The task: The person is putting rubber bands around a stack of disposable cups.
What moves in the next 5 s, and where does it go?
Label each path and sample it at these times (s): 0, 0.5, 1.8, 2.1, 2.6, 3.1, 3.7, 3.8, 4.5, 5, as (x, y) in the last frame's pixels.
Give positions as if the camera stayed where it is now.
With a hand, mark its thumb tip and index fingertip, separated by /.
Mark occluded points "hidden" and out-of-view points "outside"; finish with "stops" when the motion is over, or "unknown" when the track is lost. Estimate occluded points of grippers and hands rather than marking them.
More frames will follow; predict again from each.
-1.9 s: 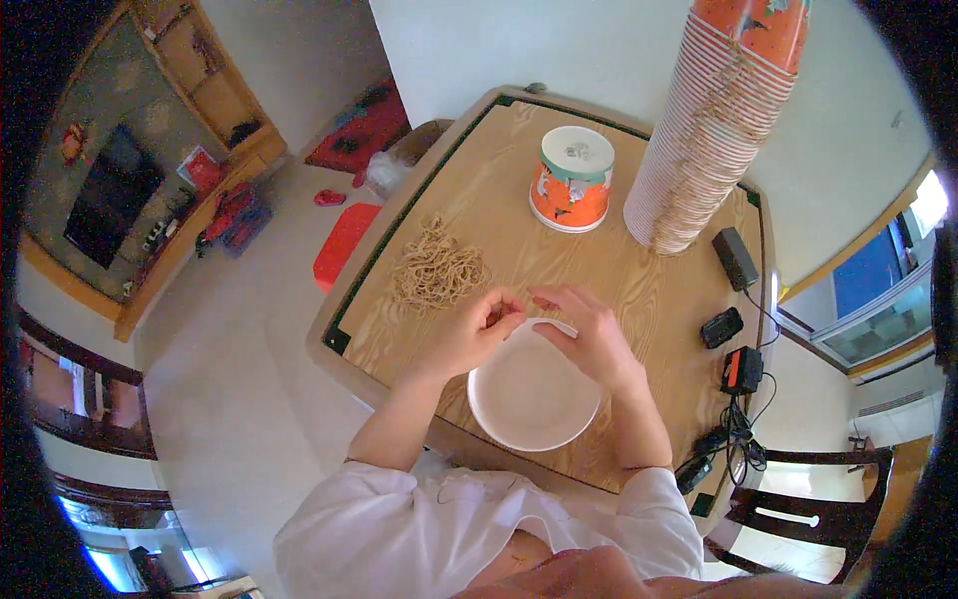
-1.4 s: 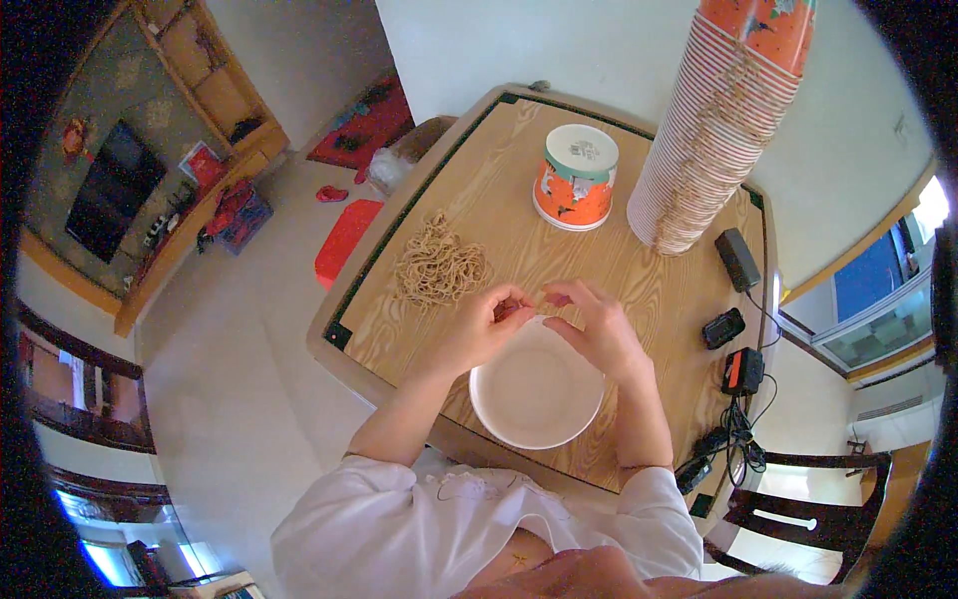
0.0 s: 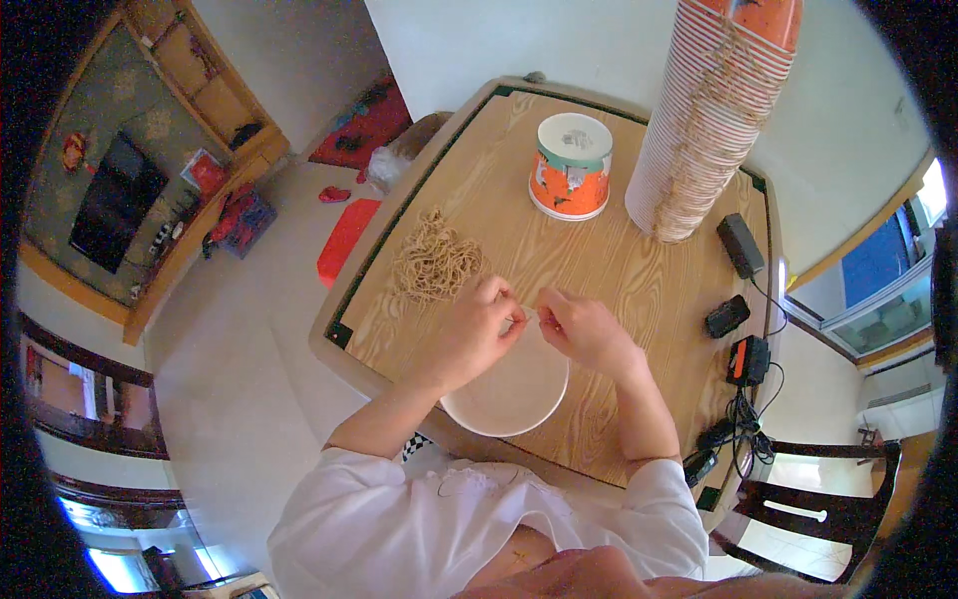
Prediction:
paper bucket with white interior: (504, 376) (502, 378) (504, 369) (500, 366) (516, 401) (528, 416) stops
piece of tan twine: (528, 311) (528, 312) (534, 295) (537, 286) (542, 312) (533, 325) (536, 331) stops
left hand: (517, 326)/(514, 322) (516, 326)/(516, 320) (514, 326)/(514, 300) (529, 291)/(526, 283) (546, 323)/(546, 328) (532, 339)/(528, 344) (526, 340)/(536, 341) (529, 343)/(536, 341) (526, 331)/(538, 338) (536, 337)/(540, 336)
right hand: (547, 322)/(550, 311) (546, 328)/(547, 315) (558, 302)/(556, 301) (558, 296)/(558, 291) (552, 316)/(540, 303) (549, 322)/(555, 320) (552, 323)/(552, 319) (553, 328)/(554, 323) (554, 343)/(552, 336) (554, 336)/(554, 326)

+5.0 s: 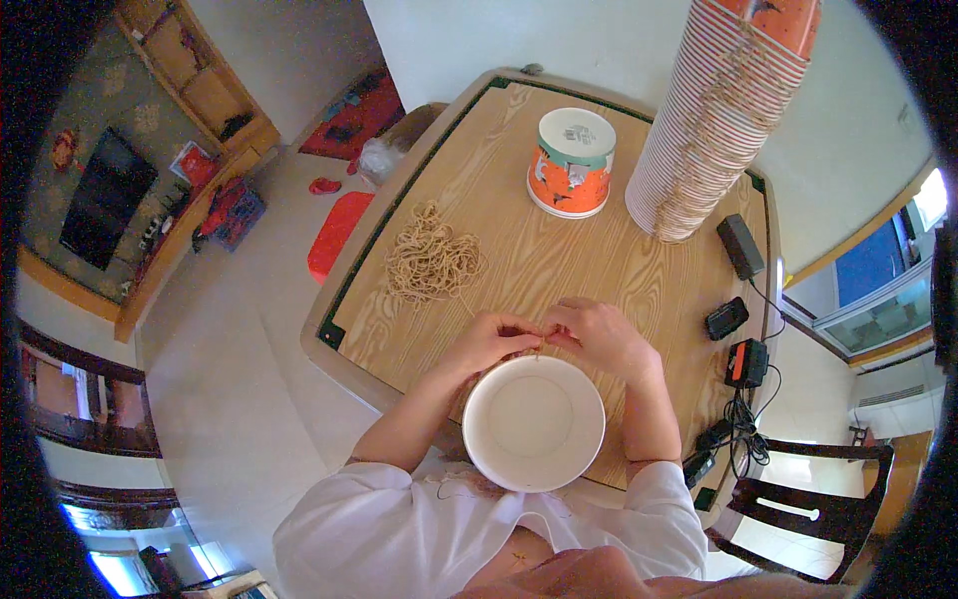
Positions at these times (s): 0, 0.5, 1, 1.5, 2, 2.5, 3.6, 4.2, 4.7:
piece of tan twine: (543, 337) (538, 334) (532, 333) (528, 339) (539, 344) (522, 339) (520, 337) (522, 336) (530, 335)
left hand: (536, 340)/(540, 337) (535, 339)/(535, 336) (528, 337)/(530, 334) (518, 331)/(520, 326) (525, 351)/(528, 343) (516, 351)/(522, 337) (505, 343)/(509, 333) (516, 344)/(519, 332) (525, 342)/(526, 330)
right hand: (555, 339)/(555, 329) (553, 334)/(552, 325) (549, 337)/(547, 324) (545, 355)/(535, 353) (544, 336)/(544, 335) (530, 353)/(527, 346) (533, 350)/(531, 348) (528, 343)/(528, 340) (533, 337)/(533, 336)

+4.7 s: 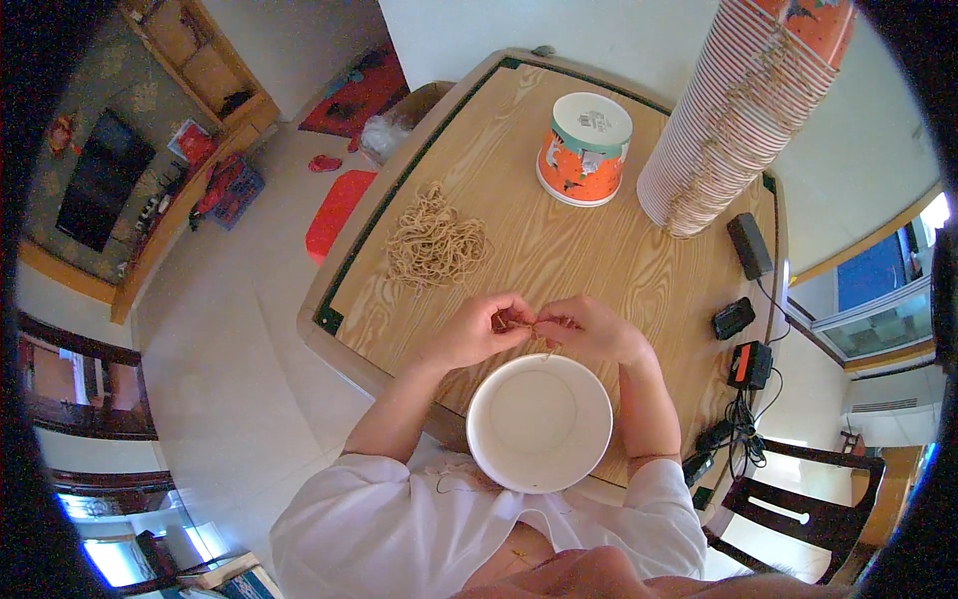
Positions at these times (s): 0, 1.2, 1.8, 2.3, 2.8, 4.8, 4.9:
paper bucket with white interior: (539, 422) (540, 424) (541, 422) (541, 411) (541, 415) (510, 364) (507, 360)
piece of tan twine: (536, 328) (525, 329) (529, 313) (533, 321) (532, 329) (436, 482) (416, 384)
left hand: (530, 335)/(532, 323) (518, 335)/(519, 325) (516, 316)/(514, 312) (526, 313)/(524, 312) (526, 320)/(524, 319) (271, 466)/(261, 462) (396, 372)/(390, 354)
right hand: (539, 331)/(539, 329) (529, 337)/(533, 334) (540, 307)/(538, 312) (541, 311)/(534, 316) (545, 340)/(538, 341) (566, 294)/(565, 281) (518, 303)/(515, 290)

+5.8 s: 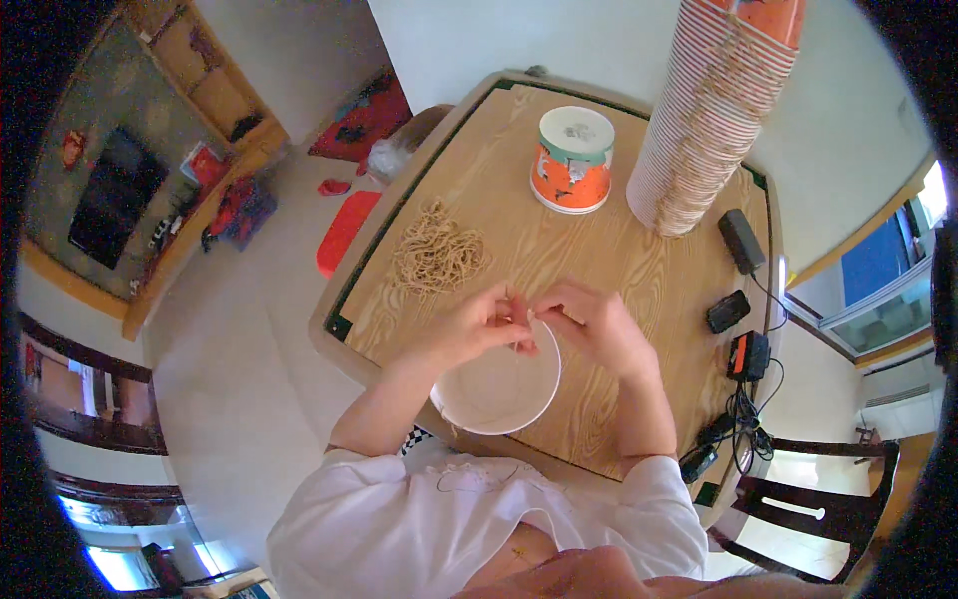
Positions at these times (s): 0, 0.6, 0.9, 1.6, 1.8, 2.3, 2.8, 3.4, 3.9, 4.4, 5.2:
piece of tan twine: (521, 317) (526, 314) (533, 317) (530, 326) (532, 326) (532, 324) (537, 309) (540, 305) (529, 324) (539, 318) (532, 314)
left hand: (525, 336)/(521, 312) (525, 325)/(522, 308) (525, 329)/(520, 326) (526, 333)/(519, 328) (528, 336)/(522, 330) (528, 332)/(520, 326) (528, 309)/(525, 315) (534, 313)/(527, 310) (526, 333)/(521, 330) (528, 332)/(524, 328) (529, 319)/(524, 324)
right hand: (549, 324)/(542, 306) (542, 321)/(545, 313) (545, 318)/(552, 314) (558, 328)/(556, 324) (557, 328)/(557, 325) (557, 328)/(556, 324) (545, 322)/(545, 301) (550, 307)/(553, 300) (558, 319)/(557, 314) (555, 325)/(551, 316) (551, 333)/(544, 299)

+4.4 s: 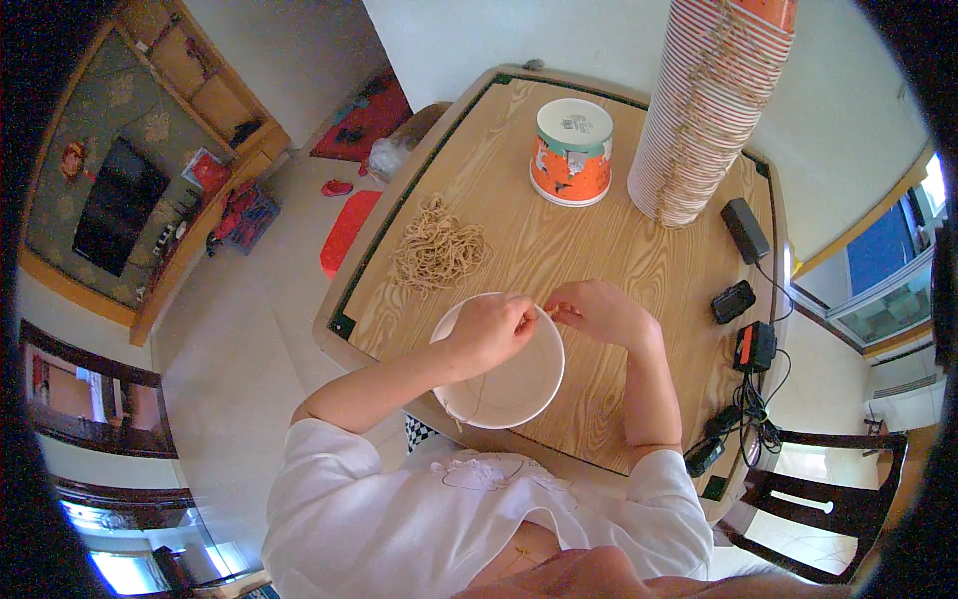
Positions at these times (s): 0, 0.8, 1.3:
left hand: (530, 326)/(525, 321) (529, 313)/(525, 317) (529, 302)/(525, 304)
right hand: (557, 318)/(552, 310) (552, 325)/(543, 292) (549, 305)/(549, 294)

